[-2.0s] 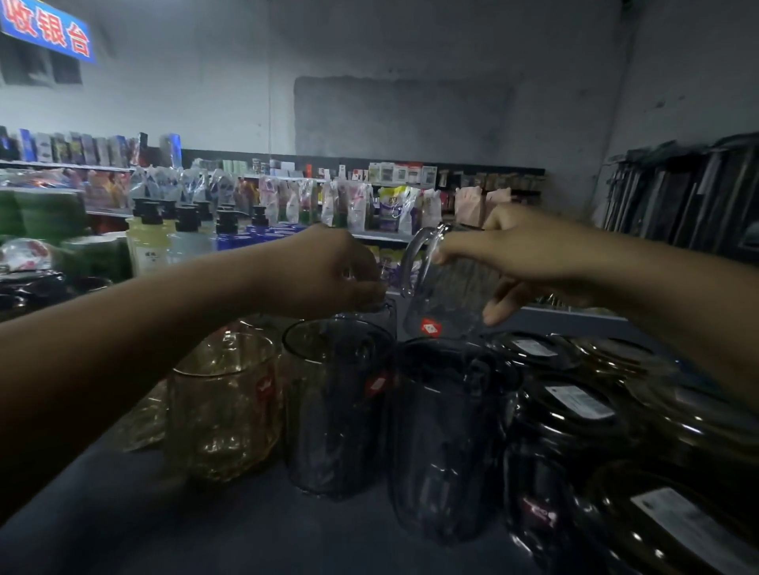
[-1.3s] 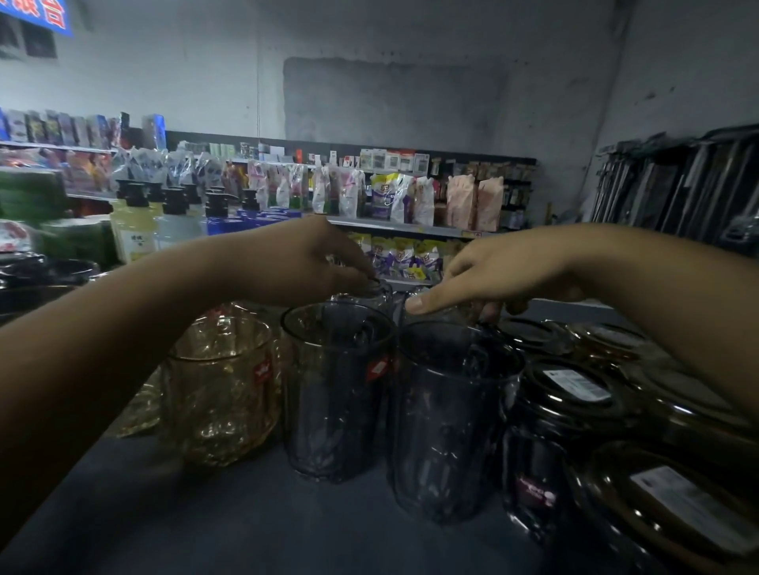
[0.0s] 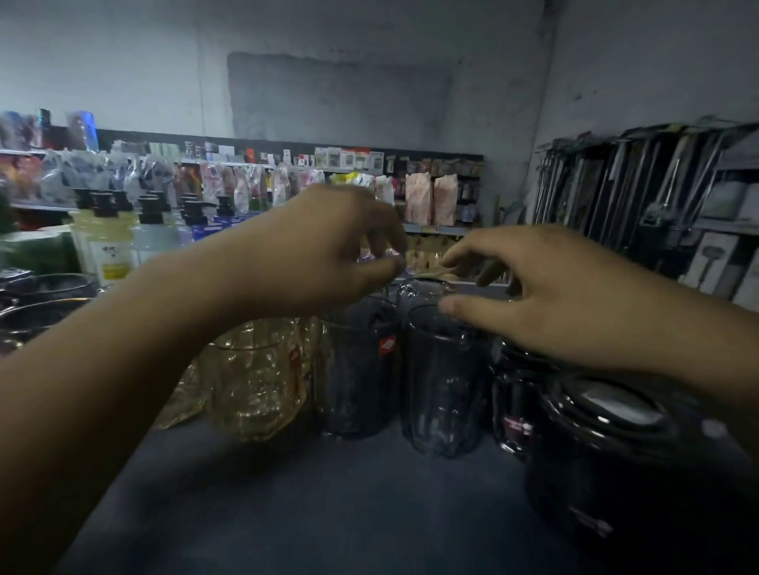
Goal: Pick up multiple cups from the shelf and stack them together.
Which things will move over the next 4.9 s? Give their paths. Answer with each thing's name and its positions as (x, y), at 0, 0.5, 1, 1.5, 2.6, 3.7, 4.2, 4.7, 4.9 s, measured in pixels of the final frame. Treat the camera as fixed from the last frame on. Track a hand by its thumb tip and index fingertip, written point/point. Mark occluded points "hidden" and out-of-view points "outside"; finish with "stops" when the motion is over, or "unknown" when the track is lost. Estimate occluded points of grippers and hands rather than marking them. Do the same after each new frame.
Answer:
smoky gray glass mug: (446, 377) (452, 388) (446, 390) (487, 369) (443, 396) (436, 380) (440, 377) (478, 428) (470, 416)
smoky gray glass mug: (355, 370) (355, 370) (355, 370) hidden (353, 364) (342, 322) (325, 417) (329, 412) (371, 396)
left hand: (409, 257)/(408, 247) (498, 380)/(481, 345) (474, 379)/(451, 367) (435, 505)/(446, 505) (370, 357)/(352, 322) (326, 315)/(303, 312) (184, 539)/(214, 520) (225, 558)/(264, 533) (284, 558)/(307, 535)
right hand: (436, 302)/(430, 262) (571, 552)/(552, 490) outside/(581, 551) outside/(527, 429) (384, 352)/(461, 340) (421, 364)/(461, 310) (441, 380)/(468, 306) (293, 457)/(376, 378) (302, 427)/(396, 292)

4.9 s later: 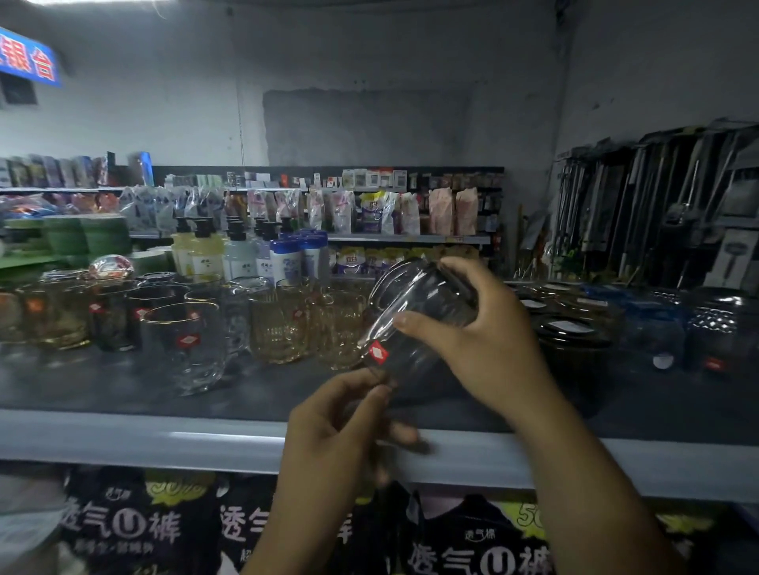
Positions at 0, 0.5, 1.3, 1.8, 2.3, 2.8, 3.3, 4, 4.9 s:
smoky gray glass mug: (471, 318) (468, 323) (464, 328) (460, 327) (461, 325) (454, 326) stops
smoky gray glass mug: (417, 326) (416, 338) (407, 340) (403, 331) (404, 325) (408, 320) stops
amber textured glass mug: hidden hidden hidden hidden hidden hidden hidden (343, 288) (319, 243)
left hand: (382, 383)/(391, 378) (382, 398)/(394, 403) (421, 331)/(420, 282) (411, 319)/(414, 277) (411, 319)/(411, 271) (380, 290)/(374, 267) (290, 269)/(297, 264) (322, 276)/(337, 269) (308, 258)/(329, 221)
right hand: (391, 317)/(431, 261) (374, 337)/(399, 277) (463, 313)/(466, 283) (461, 305)/(467, 290) (473, 301)/(468, 281) (411, 306)/(412, 277) (353, 275)/(343, 267) (353, 288)/(351, 291) (334, 213)/(337, 206)

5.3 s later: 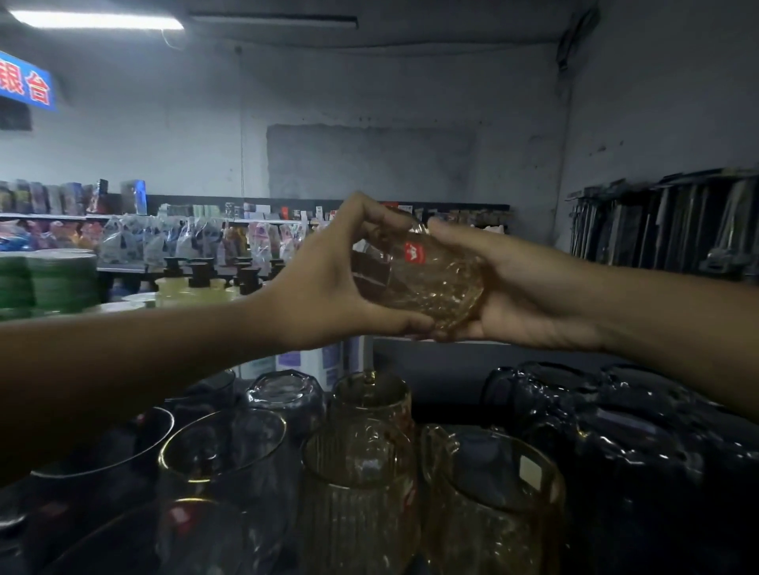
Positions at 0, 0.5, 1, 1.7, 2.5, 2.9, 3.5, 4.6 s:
amber textured glass mug: (421, 279) (457, 351) (460, 396) (454, 417) (455, 421) (453, 414) (453, 414) (453, 426)
amber textured glass mug: (371, 403) (371, 403) (367, 408) (367, 408) (353, 307) (372, 269) (380, 364) (382, 415)
left hand: (420, 330)/(403, 233) (391, 369)/(391, 330) (390, 410)/(383, 396) (367, 392)/(375, 400) (339, 274)/(362, 266) (341, 254)/(358, 242) (356, 376)/(369, 321) (374, 444)/(386, 381)
right hand: (427, 234)/(393, 262) (419, 337)/(455, 330) (409, 418)/(445, 369) (432, 432)/(434, 398) (436, 403)/(442, 392) (374, 228)/(349, 268) (333, 359)/(381, 333) (450, 445)/(419, 389)

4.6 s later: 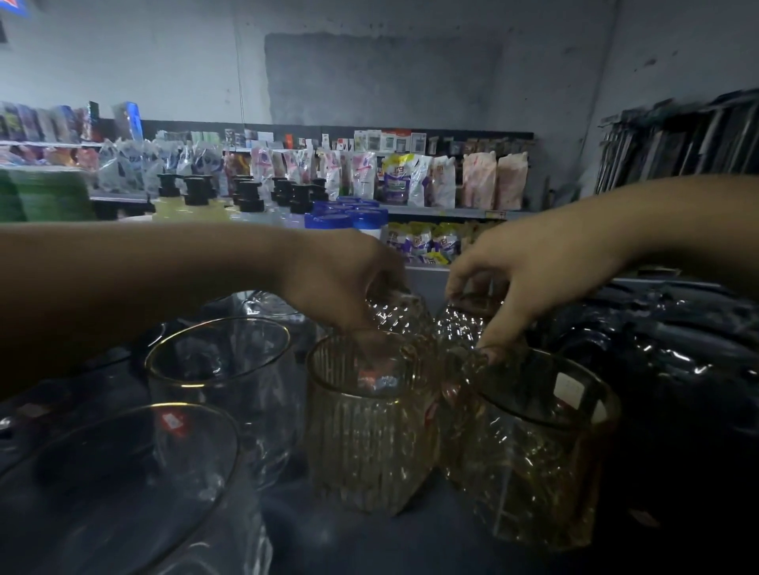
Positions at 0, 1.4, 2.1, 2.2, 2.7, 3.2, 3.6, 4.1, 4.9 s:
amber textured glass mug: (477, 344) (484, 331) hidden hidden hidden hidden (552, 387) (552, 387) hidden
amber textured glass mug: (397, 332) (390, 330) hidden hidden hidden hidden (411, 385) stops
amber faceted glass mug: (536, 445) (536, 445) (538, 463) (527, 438) (590, 513) (685, 532) (549, 495) (536, 474) (502, 418)
amber ribbed glass mug: (372, 421) (372, 421) (372, 421) (372, 421) (372, 421) (372, 421) (372, 421) (372, 421) (387, 448)
left hand: (389, 360)/(401, 300) (437, 309)/(411, 311) (614, 485)/(549, 388) (595, 479)/(538, 387) outside outside outside (447, 453)/(403, 329) (396, 438)/(404, 416)
right hand: (474, 362)/(438, 307) (483, 357)/(445, 287) (638, 521)/(645, 483) (619, 537)/(630, 509) (736, 495)/(686, 569) unknown

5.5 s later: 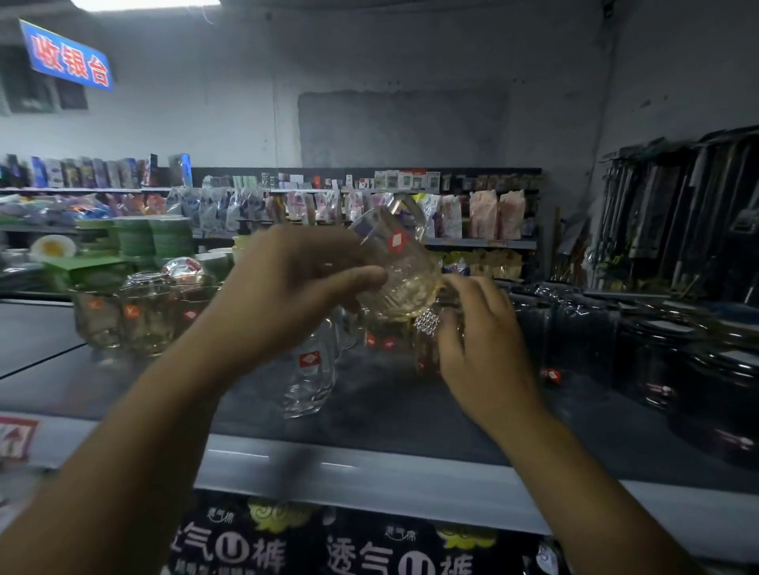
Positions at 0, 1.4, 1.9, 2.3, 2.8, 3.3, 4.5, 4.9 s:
amber ribbed glass mug: (394, 263) (347, 350) (352, 340) (354, 344) (361, 348) (385, 354) (371, 340) (333, 341)
clear gold-rimmed glass: (302, 373) (260, 373) (258, 373) (253, 374) (265, 368) (265, 368) (291, 367) (200, 368)
left hand: (381, 276)/(384, 274) (290, 373)/(280, 340) (302, 382)/(284, 342) (302, 383)/(284, 342) (341, 343)/(329, 311) (386, 343)/(388, 306) (316, 376)/(279, 337) (237, 370)/(195, 347)
right hand: (447, 310)/(442, 283) (346, 348)/(382, 314) (354, 342)/(374, 309) (364, 341)/(379, 305) (441, 332)/(445, 307) (442, 347)/(442, 314) (347, 351)/(350, 338) (313, 340)/(314, 320)

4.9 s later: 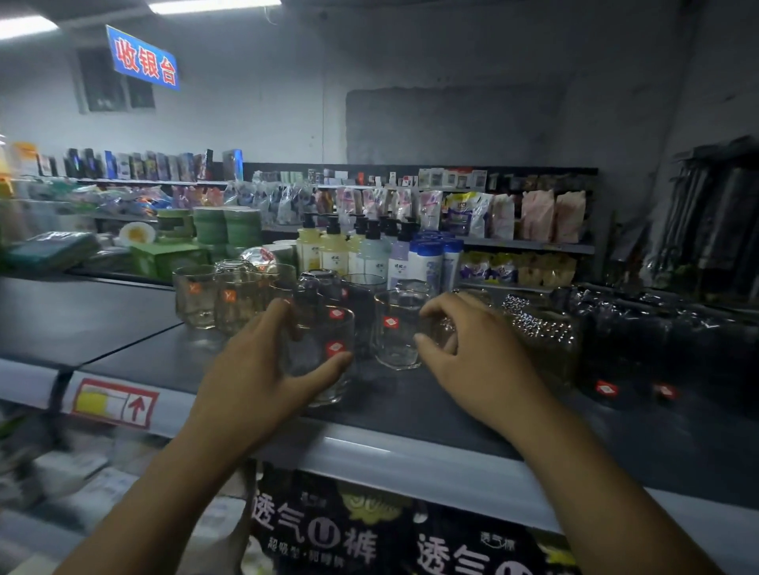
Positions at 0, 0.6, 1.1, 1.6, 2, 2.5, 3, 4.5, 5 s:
amber ribbed glass mug: (466, 340) (419, 341) stops
clear gold-rimmed glass: (403, 330) (391, 331) (385, 341) (389, 343) (376, 299) (399, 302) (401, 337) (377, 335) (377, 335)
clear gold-rimmed glass: (318, 356) (251, 335) (260, 339) (260, 339) (260, 339) (260, 339) (260, 339) (257, 337) (263, 317)
left hand: (350, 360)/(305, 334) (267, 328)/(245, 296) (397, 364)/(396, 322) (401, 336)/(382, 344) (355, 301)/(357, 318) (362, 317)/(361, 328) (378, 335)/(371, 318) (263, 340)/(222, 282) (244, 329)/(227, 328)
right hand: (416, 335)/(416, 315) (378, 320)/(389, 326) (440, 314)/(438, 306) (435, 316)/(431, 342) (379, 328)/(420, 281) (375, 303)/(393, 259) (378, 332)/(407, 298) (292, 357)/(304, 330) (276, 329)/(295, 322)

